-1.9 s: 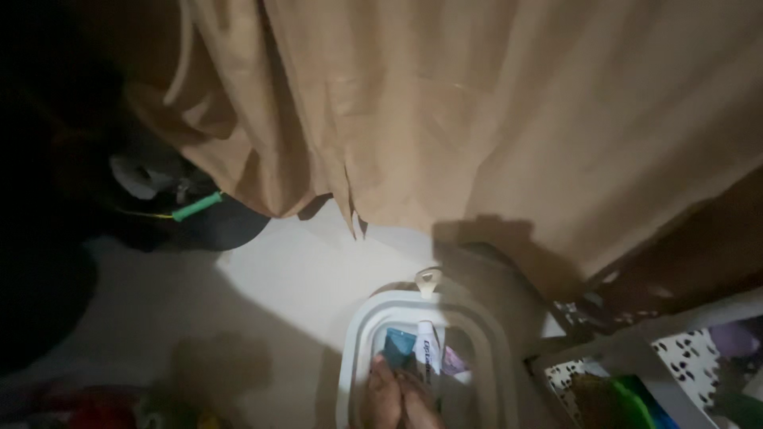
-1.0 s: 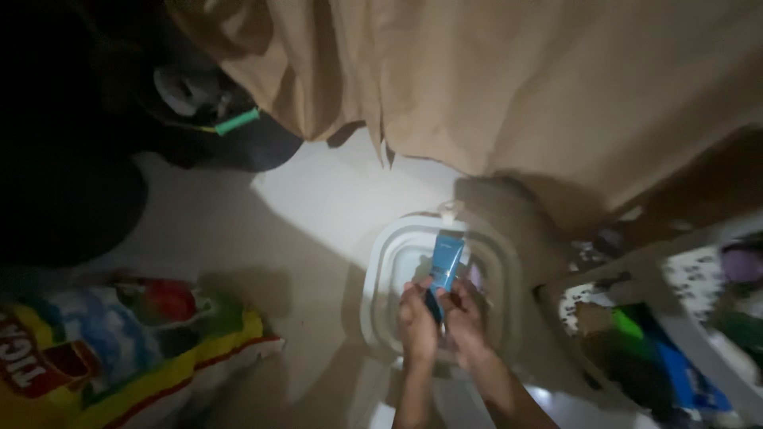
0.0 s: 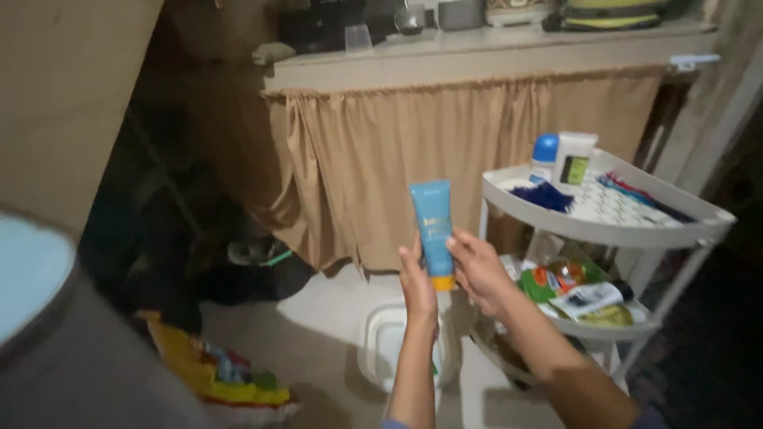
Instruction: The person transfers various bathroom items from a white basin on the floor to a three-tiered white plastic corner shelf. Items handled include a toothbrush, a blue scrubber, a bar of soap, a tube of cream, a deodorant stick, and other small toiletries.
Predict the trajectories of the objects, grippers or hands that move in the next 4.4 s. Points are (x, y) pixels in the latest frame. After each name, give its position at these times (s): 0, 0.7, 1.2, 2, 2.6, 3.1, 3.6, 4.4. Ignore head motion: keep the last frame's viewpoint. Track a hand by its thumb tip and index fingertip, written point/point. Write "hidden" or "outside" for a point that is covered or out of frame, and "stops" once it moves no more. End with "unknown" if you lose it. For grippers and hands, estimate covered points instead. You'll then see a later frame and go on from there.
blue tube with yellow cap: (435, 234) (457, 229) (562, 216) (621, 218) (653, 156) (607, 140) (578, 134) (588, 126)
left hand: (401, 248)/(420, 232) (419, 242)/(441, 228) (522, 225)/(543, 211) (579, 220)/(600, 212) (608, 151)/(627, 149) (513, 164)/(537, 154) (501, 173)/(521, 169) (499, 173)/(520, 170)
right hand: (449, 239)/(437, 229) (472, 238)/(459, 225) (584, 228)/(567, 210) (647, 229)/(628, 213) (658, 166)/(654, 151) (604, 150)/(619, 133) (577, 157)/(583, 143) (601, 145)/(614, 134)

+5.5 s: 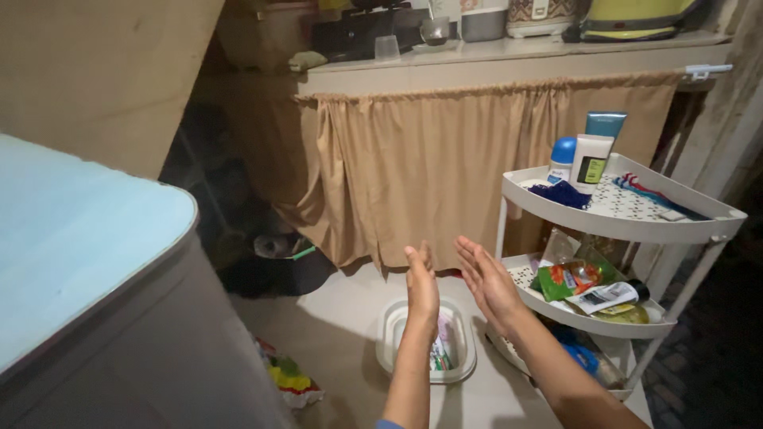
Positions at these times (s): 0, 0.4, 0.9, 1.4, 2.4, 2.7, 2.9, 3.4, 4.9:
pale green deodorant stick: hidden hidden hidden hidden (413, 339) (412, 343) (412, 344) (423, 280) (481, 205)
left hand: (408, 249)/(425, 243) (396, 256)/(407, 248) (393, 268)/(406, 262) (405, 305)/(417, 306) (403, 336)/(421, 344) (402, 346)/(421, 357) (401, 346)/(419, 357) (406, 281)/(425, 276) (441, 207)/(464, 194)
right hand: (483, 247)/(461, 239) (471, 252)/(453, 245) (465, 261)/(449, 257) (454, 294)/(446, 301) (428, 345)/(423, 355) (426, 345)/(419, 354) (425, 348)/(417, 356) (438, 281)/(428, 283) (494, 218)/(493, 194)

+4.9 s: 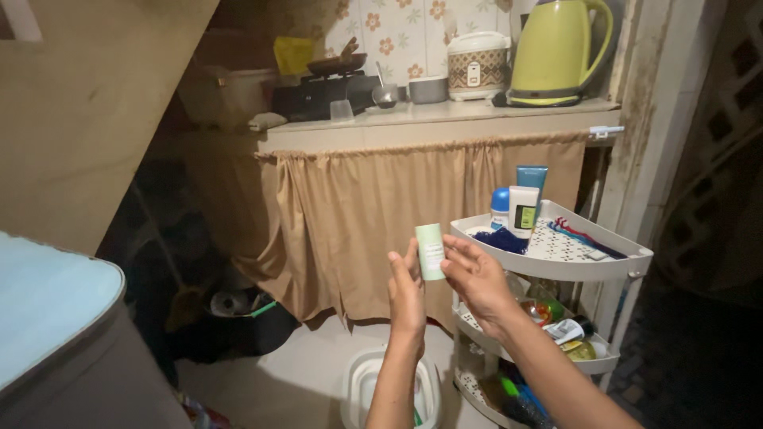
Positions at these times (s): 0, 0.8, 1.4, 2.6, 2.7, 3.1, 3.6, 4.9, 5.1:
pale green deodorant stick: (430, 251) (504, 227) (546, 228) (537, 232) stops
left hand: (391, 254)/(415, 241) (469, 222)/(494, 218) (521, 209)/(544, 220) (441, 223)/(458, 220) (414, 228)/(428, 224) (296, 262)/(319, 252) (299, 277)/(318, 268) (386, 361)/(401, 367) (390, 352)/(403, 359)
right hand: (443, 263)/(443, 240) (510, 233)/(517, 219) (548, 238)/(554, 221) (516, 215)/(514, 200) (495, 220)/(492, 208) (403, 248)/(398, 241) (405, 257)/(398, 251) (409, 382)/(414, 374) (409, 374)/(410, 369)

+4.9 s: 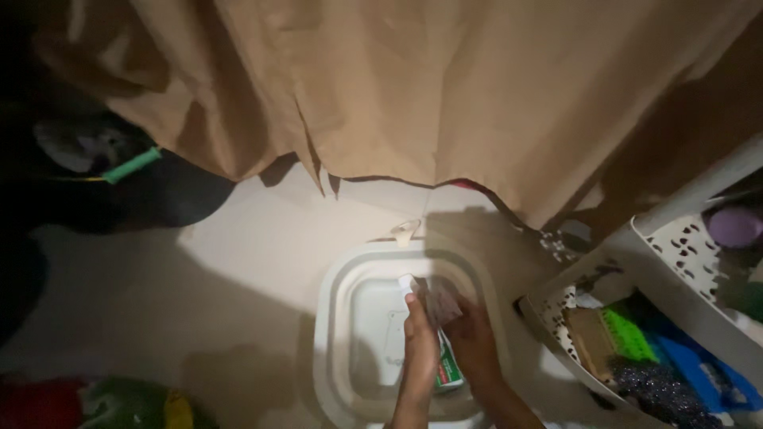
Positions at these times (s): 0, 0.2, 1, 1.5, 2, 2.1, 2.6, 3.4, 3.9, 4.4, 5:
pink cream tube: (446, 306) (448, 305) outside hidden hidden hidden hidden hidden hidden hidden hidden
left hand: (408, 300)/(434, 297) (419, 294)/(441, 291) outside/(551, 294) unknown

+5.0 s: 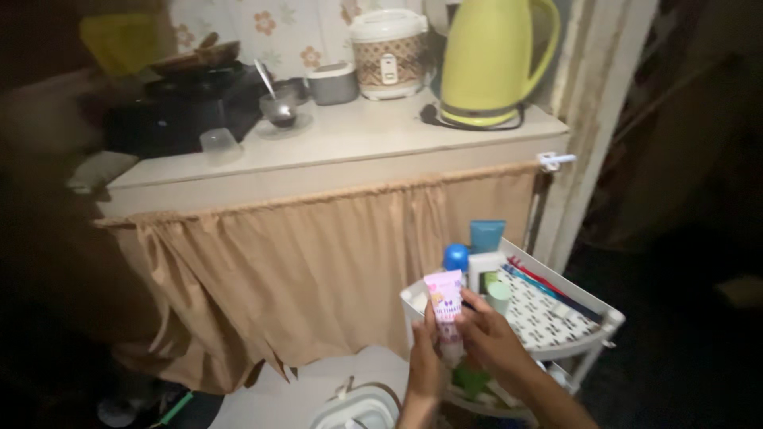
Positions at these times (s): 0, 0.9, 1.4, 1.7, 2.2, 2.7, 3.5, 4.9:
pink cream tube: (447, 310) (541, 278) (517, 280) (525, 280) stops
white and green toothpaste tube: outside outside outside outside outside outside outside (392, 417)
left hand: (413, 323)/(436, 299) (488, 314)/(500, 301) (442, 331)/(451, 314) (441, 328)/(448, 311) (328, 393)/(338, 372) outside outside (367, 428)/(382, 406)
right hand: (461, 318)/(459, 295) (544, 285)/(550, 264) (523, 286)/(530, 266) (541, 283)/(549, 255) (402, 368)/(396, 345) outside/(378, 418) outside outside/(400, 409)

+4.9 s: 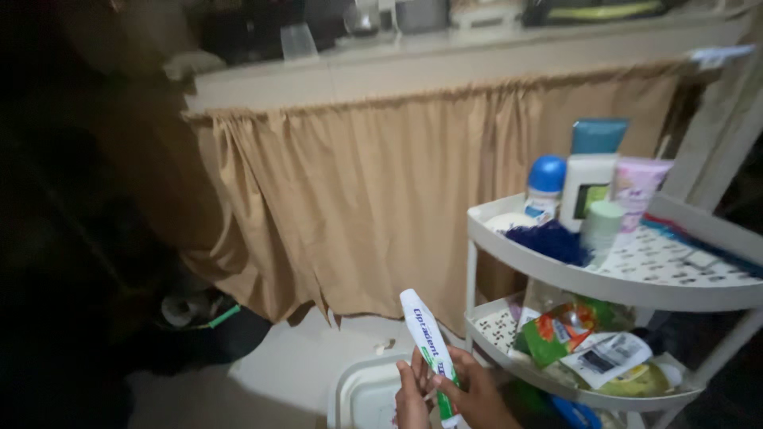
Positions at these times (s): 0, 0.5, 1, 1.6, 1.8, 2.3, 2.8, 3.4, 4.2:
white and green toothpaste tube: (432, 355) (543, 363) outside (760, 235) (729, 237) (690, 241) outside outside hidden
left hand: (400, 363)/(420, 348) (476, 347)/(497, 324) (673, 295)/(675, 281) (717, 235)/outside (704, 233)/(752, 240) (687, 231)/(727, 243) (649, 281)/(646, 258) (315, 400)/(349, 341) (361, 387)/(375, 376)
right hand: (436, 379)/(442, 348) (528, 377)/(531, 334) (711, 337)/(720, 291) (731, 248)/(736, 225) (708, 247)/(707, 227) (679, 251)/(677, 240) (756, 275)/(728, 248) (539, 355)/(508, 319) (427, 370)/(422, 361)

